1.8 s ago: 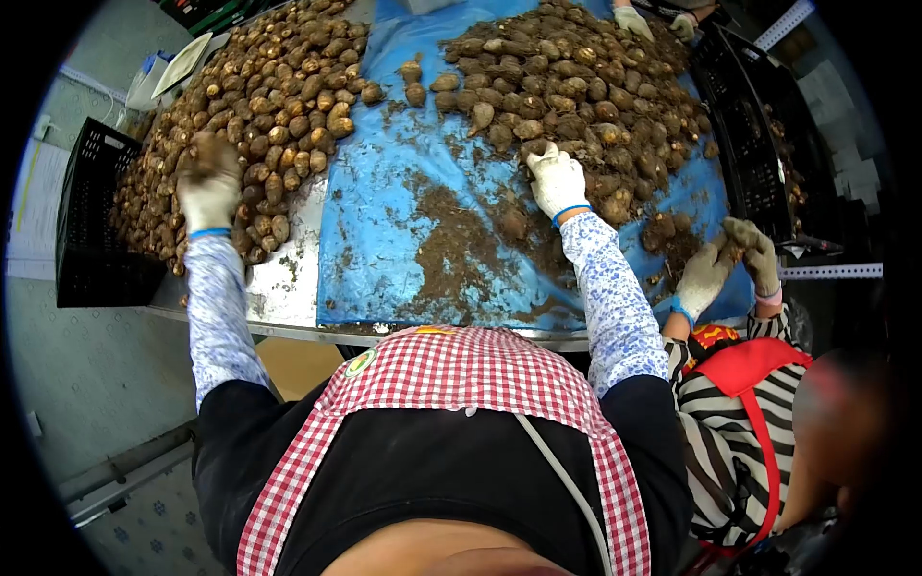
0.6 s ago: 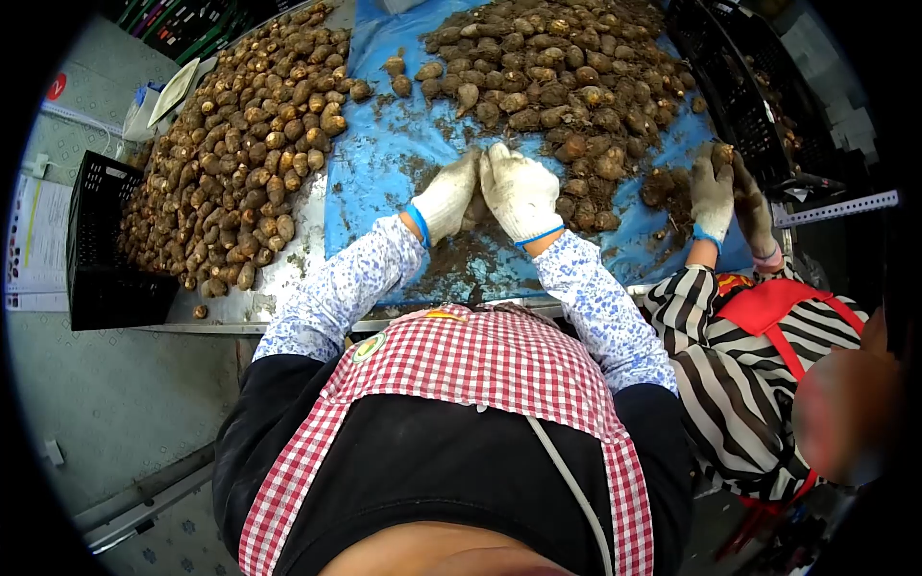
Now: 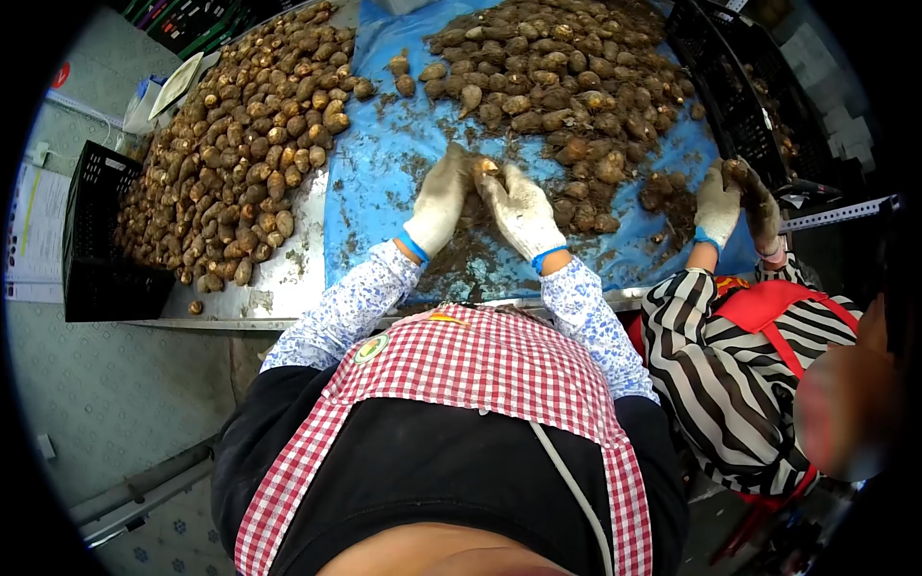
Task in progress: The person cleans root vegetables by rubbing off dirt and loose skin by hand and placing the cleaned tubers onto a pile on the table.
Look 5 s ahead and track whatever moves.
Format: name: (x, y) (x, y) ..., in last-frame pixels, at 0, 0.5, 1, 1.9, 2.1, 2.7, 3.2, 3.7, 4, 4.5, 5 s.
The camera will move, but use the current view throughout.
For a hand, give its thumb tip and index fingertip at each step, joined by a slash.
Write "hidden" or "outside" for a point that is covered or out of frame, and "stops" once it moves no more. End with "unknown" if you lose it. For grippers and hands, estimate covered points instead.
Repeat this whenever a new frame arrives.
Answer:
oblong taro root with orange tip: (483, 170) (467, 181) (485, 191) (481, 204) (500, 191) (487, 197) (507, 201) (502, 195) (493, 197) (480, 205) (476, 201)
left hand: (456, 151)/(466, 160) (442, 158)/(473, 176) (473, 177)/(490, 178) (472, 167)/(480, 164) (475, 184)/(493, 180) (469, 187)/(486, 180) (490, 188)/(495, 176) (478, 184)/(497, 178) (489, 197)/(488, 186) (481, 212)/(481, 200) (471, 205)/(478, 188)
right hand: (493, 180)/(505, 173) (507, 196)/(511, 191) (497, 187)/(495, 178) (479, 213)/(489, 177) (497, 207)/(509, 176) (521, 178)/(520, 180) (499, 211)/(510, 181) (499, 209)/(515, 181) (497, 191)/(504, 181) (486, 201)/(485, 190) (486, 195)/(493, 176)

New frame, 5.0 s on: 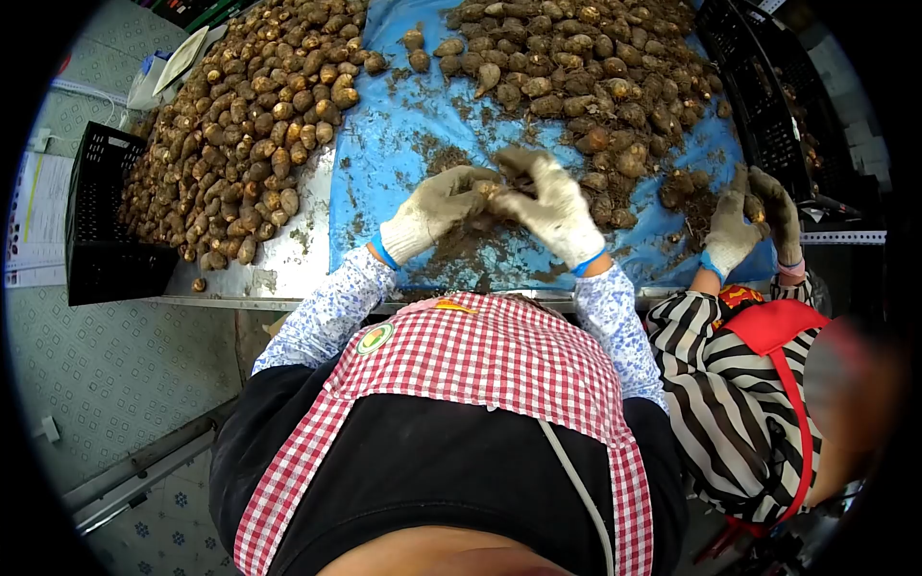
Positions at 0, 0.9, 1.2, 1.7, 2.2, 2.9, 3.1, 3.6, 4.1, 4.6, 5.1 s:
oblong taro root with orange tip: (490, 192) (498, 199) (496, 192) (498, 191) (512, 182) (509, 188) (507, 189) (508, 204) (513, 191) (517, 200) (397, 217)
left hand: (484, 196)/(493, 177) (499, 197)/(493, 159) (486, 188)/(487, 159) (473, 145)/(479, 135) (499, 183)/(502, 162) (483, 178)/(487, 166) (487, 160)/(489, 157) (495, 179)/(492, 167) (489, 174)/(493, 164) (494, 187)/(503, 174) (383, 190)/(411, 196)
right hand: (500, 187)/(508, 166) (518, 177)/(525, 170) (535, 185)/(515, 177) (503, 205)/(518, 173) (512, 191)/(522, 159) (505, 193)/(506, 181) (490, 207)/(508, 167) (495, 214)/(511, 187) (502, 206)/(516, 167) (509, 212)/(522, 175) (599, 213)/(595, 194)

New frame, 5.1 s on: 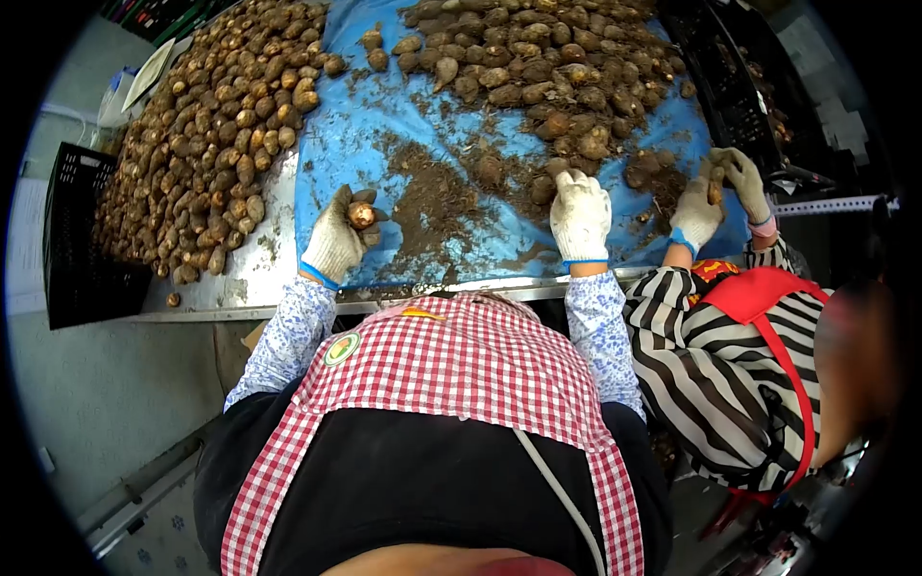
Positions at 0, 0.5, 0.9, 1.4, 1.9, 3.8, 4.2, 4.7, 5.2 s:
oblong taro root with orange tip: (360, 215) (186, 185) hidden hidden hidden hidden hidden hidden hidden
round taro root with orange tip: hidden (534, 188) (490, 182) (465, 173) (460, 168) (427, 171) (445, 175) (450, 172) (453, 173)
left hand: (345, 188)/(373, 193) (176, 198)/(185, 180) (280, 121)/(296, 115) (447, 146)/(471, 172) (442, 139)/(474, 160) (403, 154)/(436, 161) (435, 170)/(454, 162) (435, 171)/(453, 159) (428, 166)/(445, 155)
right hand: (563, 195)/(557, 177) (521, 196)/(548, 183) (493, 194)/(490, 164) (478, 192)/(490, 159) (468, 189)/(468, 154) (478, 171)/(491, 172) (454, 190)/(466, 192) (449, 191)/(458, 190) (452, 191)/(478, 181)

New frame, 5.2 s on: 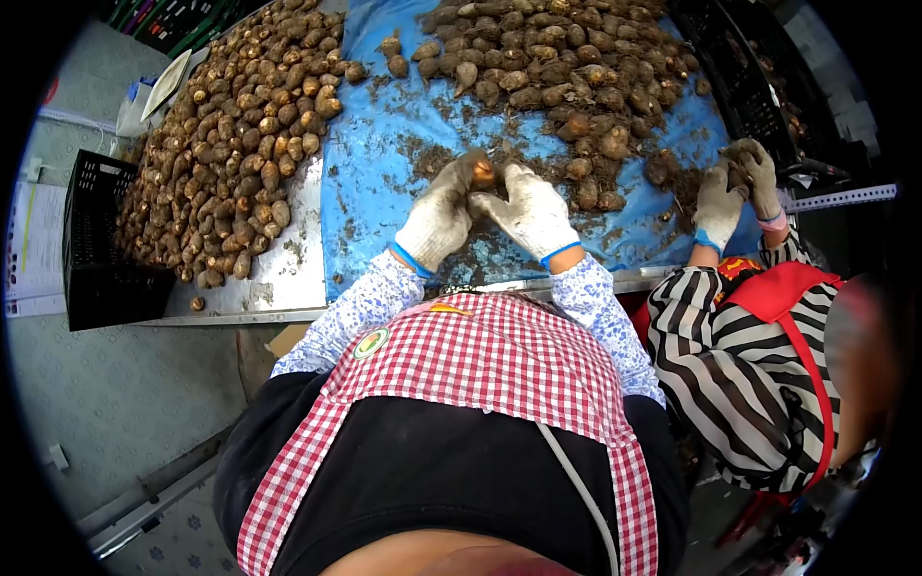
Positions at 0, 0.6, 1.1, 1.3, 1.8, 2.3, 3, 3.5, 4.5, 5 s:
round taro root with orange tip: (483, 174) (476, 171) (491, 180) (469, 178) (493, 185) (499, 191) (502, 197) (506, 187) (509, 210) (507, 197)
left hand: (458, 168)/(474, 157) (447, 157)/(483, 161) (475, 162)/(499, 162) (447, 158)/(478, 165) (474, 169)/(483, 168) (467, 172)/(471, 161) (486, 182)/(486, 172) (478, 187)/(484, 170) (491, 197)/(495, 185) (490, 209)/(492, 185)
right hand: (483, 192)/(508, 181) (524, 181)/(524, 170) (488, 199)/(508, 200) (511, 194)/(525, 202) (495, 200)/(501, 178) (494, 211)/(508, 174) (498, 213)/(503, 173) (504, 202)/(515, 169) (506, 211)/(513, 194) (519, 201)/(514, 180)

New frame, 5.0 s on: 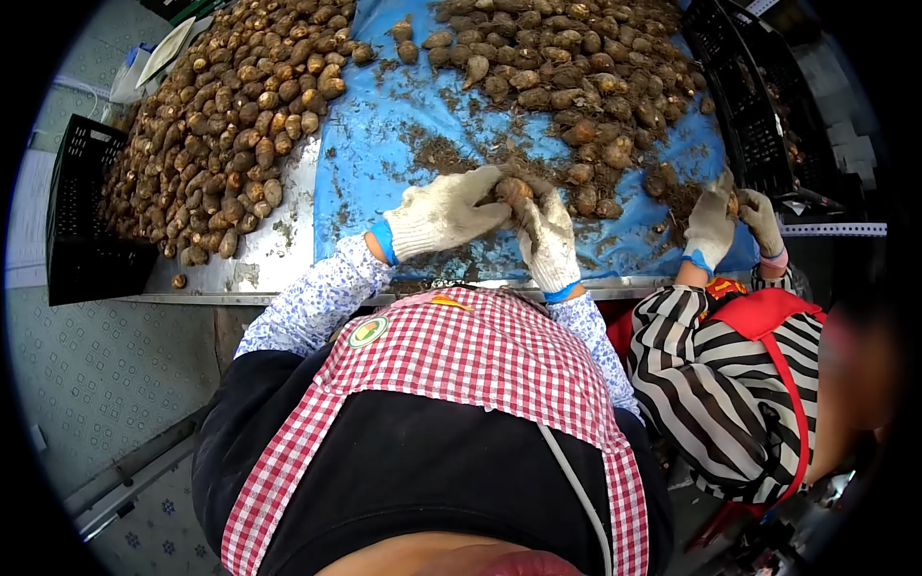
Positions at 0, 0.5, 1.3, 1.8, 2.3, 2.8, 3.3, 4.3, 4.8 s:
round taro root with orange tip: (513, 193) (510, 199) (501, 193) (500, 209) (502, 203) (500, 199) (508, 192) (509, 204) (516, 194)
left hand: (495, 204)/(498, 180) (483, 188)/(492, 168) (492, 193)/(504, 185) (491, 204)/(501, 191) (479, 201)/(489, 189) (481, 195)/(490, 185) (478, 189)/(482, 173) (498, 210)/(510, 194) (489, 190)/(494, 167)
right hand: (525, 199)/(521, 177) (524, 209)/(516, 193) (505, 206)/(511, 178) (493, 224)/(500, 181) (492, 221)/(502, 181) (496, 213)/(507, 181) (513, 198)/(511, 173) (496, 217)/(511, 176) (509, 210)/(520, 168)

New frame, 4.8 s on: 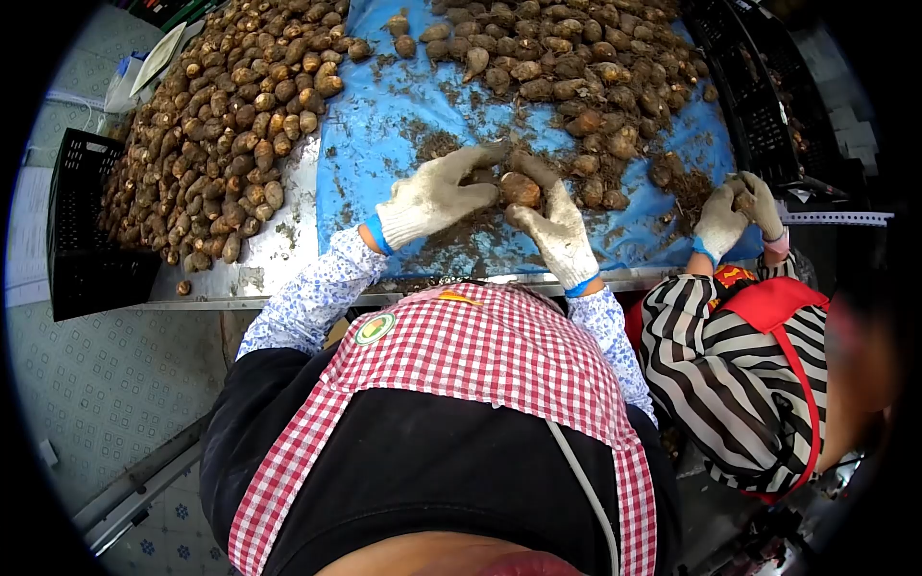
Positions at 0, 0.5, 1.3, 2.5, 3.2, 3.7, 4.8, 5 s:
round taro root with orange tip: (520, 190) (521, 191) (544, 178) (196, 109) hidden hidden hidden hidden
muddy round taro root: (585, 166) (585, 166) (585, 166) (585, 166) (600, 147) (512, 171) (503, 172) (516, 165)
left hand: (492, 187)/(496, 163) (487, 172)/(480, 166) (478, 178)/(464, 170) (197, 119)/(201, 107) (525, 168)/(527, 145) (498, 140)/(522, 160) (485, 141)/(510, 167) (486, 142)/(506, 158)
right hand: (513, 206)/(523, 163) (512, 208)/(525, 168) (570, 187)/(534, 179) (553, 183)/(546, 178) (589, 170)/(583, 154) (500, 180)/(511, 153) (540, 166)/(542, 146) (503, 183)/(521, 181)

